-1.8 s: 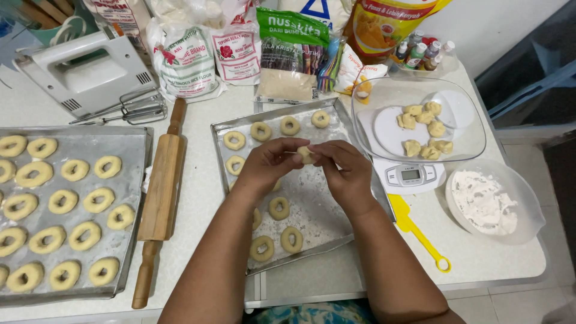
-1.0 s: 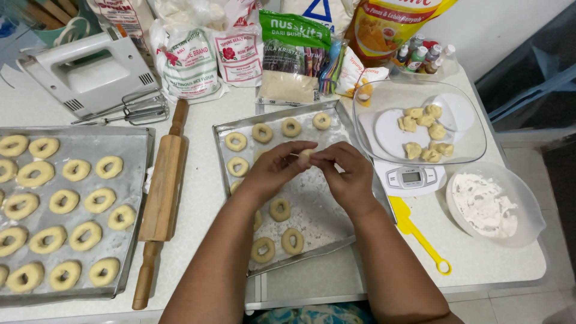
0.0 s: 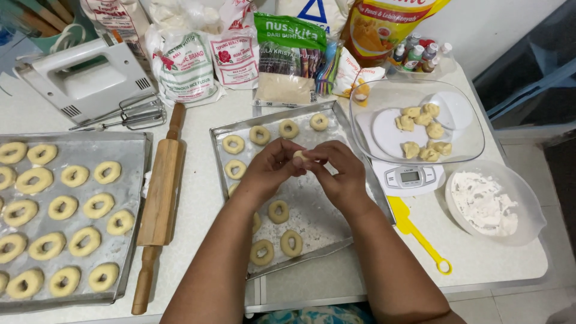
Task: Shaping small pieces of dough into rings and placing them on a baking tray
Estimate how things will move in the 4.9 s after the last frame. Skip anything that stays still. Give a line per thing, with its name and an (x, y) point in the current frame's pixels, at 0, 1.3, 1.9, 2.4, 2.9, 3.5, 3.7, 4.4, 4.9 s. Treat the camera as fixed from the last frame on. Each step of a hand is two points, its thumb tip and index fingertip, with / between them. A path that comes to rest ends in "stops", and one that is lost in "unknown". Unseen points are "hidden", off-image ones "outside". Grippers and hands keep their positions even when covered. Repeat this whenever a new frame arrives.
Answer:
left hand: (302, 158)/(305, 149) (304, 160)/(311, 151) (308, 162)/(315, 150) (302, 158)/(311, 155) (302, 158)/(302, 143) (309, 159)/(303, 150) (302, 155)/(301, 151) (302, 158)/(297, 159) (304, 159)/(300, 166)
right hand: (304, 160)/(305, 150) (311, 159)/(312, 156) (310, 159)/(311, 158) (309, 161)/(311, 156) (308, 156)/(307, 138) (310, 156)/(310, 153) (302, 162)/(305, 147) (306, 156)/(309, 159) (309, 158)/(308, 161)

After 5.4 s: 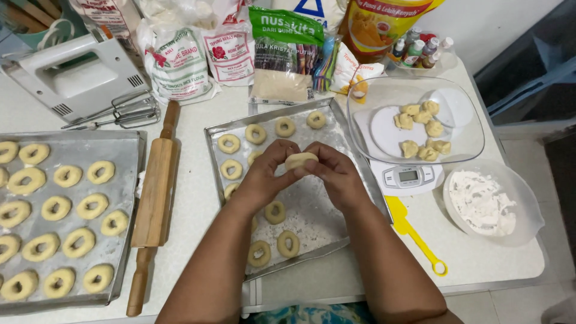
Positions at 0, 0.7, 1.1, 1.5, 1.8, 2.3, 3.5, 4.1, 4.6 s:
left hand: (304, 169)/(297, 169) (300, 161)/(298, 165) (309, 163)/(300, 137) (303, 161)/(301, 164) (297, 155)/(300, 166) (299, 156)/(298, 165) (293, 153)/(295, 161) (306, 164)/(298, 161) (306, 167)/(301, 167)
right hand: (304, 160)/(303, 163) (306, 162)/(306, 162) (300, 162)/(299, 161) (307, 165)/(306, 154) (308, 170)/(307, 163) (305, 171)/(301, 167) (303, 169)/(306, 128) (305, 166)/(307, 127) (310, 160)/(311, 140)

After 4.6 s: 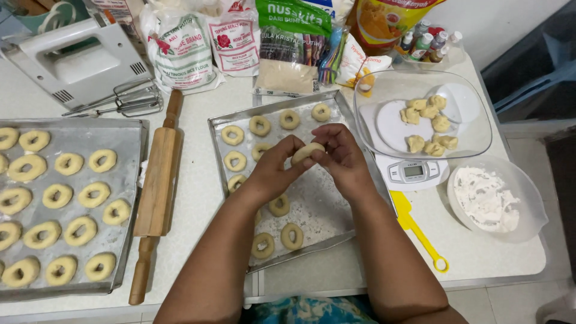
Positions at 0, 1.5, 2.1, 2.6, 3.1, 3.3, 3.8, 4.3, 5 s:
pale dough piece: (308, 154) (311, 154) (296, 144) (308, 153) (308, 153) (304, 152) (309, 150) (307, 151) (310, 156)
left hand: (312, 158)/(306, 159) (308, 152)/(309, 150) (288, 138)/(297, 141) (300, 148)/(300, 136) (311, 159)/(305, 152) (295, 143)/(297, 147) (304, 153)/(302, 151) (302, 147)/(305, 152) (303, 150)/(304, 156)
right hand: (315, 152)/(317, 132) (313, 146)/(312, 147) (327, 139)/(325, 123) (311, 147)/(309, 140) (313, 145)/(310, 142) (305, 155)/(306, 149) (309, 157)/(313, 138) (300, 157)/(306, 140) (314, 143)/(311, 146)

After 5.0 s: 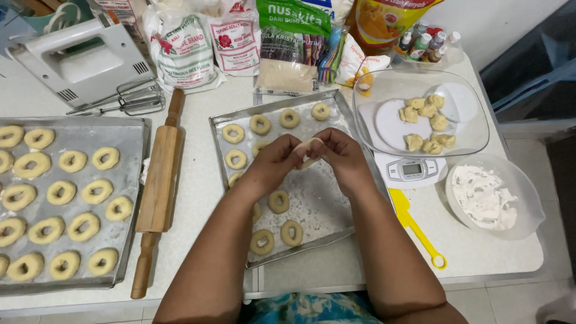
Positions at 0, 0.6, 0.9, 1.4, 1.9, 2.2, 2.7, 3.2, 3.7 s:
pale dough piece: (309, 153) (313, 141) (303, 142) (289, 144) stops
small dough lump: (436, 102) (436, 102) (436, 102) (436, 102) (436, 102) (436, 102) (437, 102) (443, 89) (321, 127)
left hand: (302, 147)/(304, 153) (285, 132)/(279, 113) (243, 120)/(239, 111) (250, 122)/(245, 113) (254, 124)/(249, 114) (255, 124)/(253, 116) (263, 126)/(262, 119) (263, 127)/(263, 118) (277, 129)/(284, 120)
right hand: (313, 141)/(310, 144) (316, 132)/(318, 130) (300, 132)/(304, 131) (292, 134)/(293, 133) (357, 89)/(348, 84) (500, 69)/(493, 66) (447, 101)/(447, 92) (440, 90)/(444, 80) (320, 135)/(317, 112)

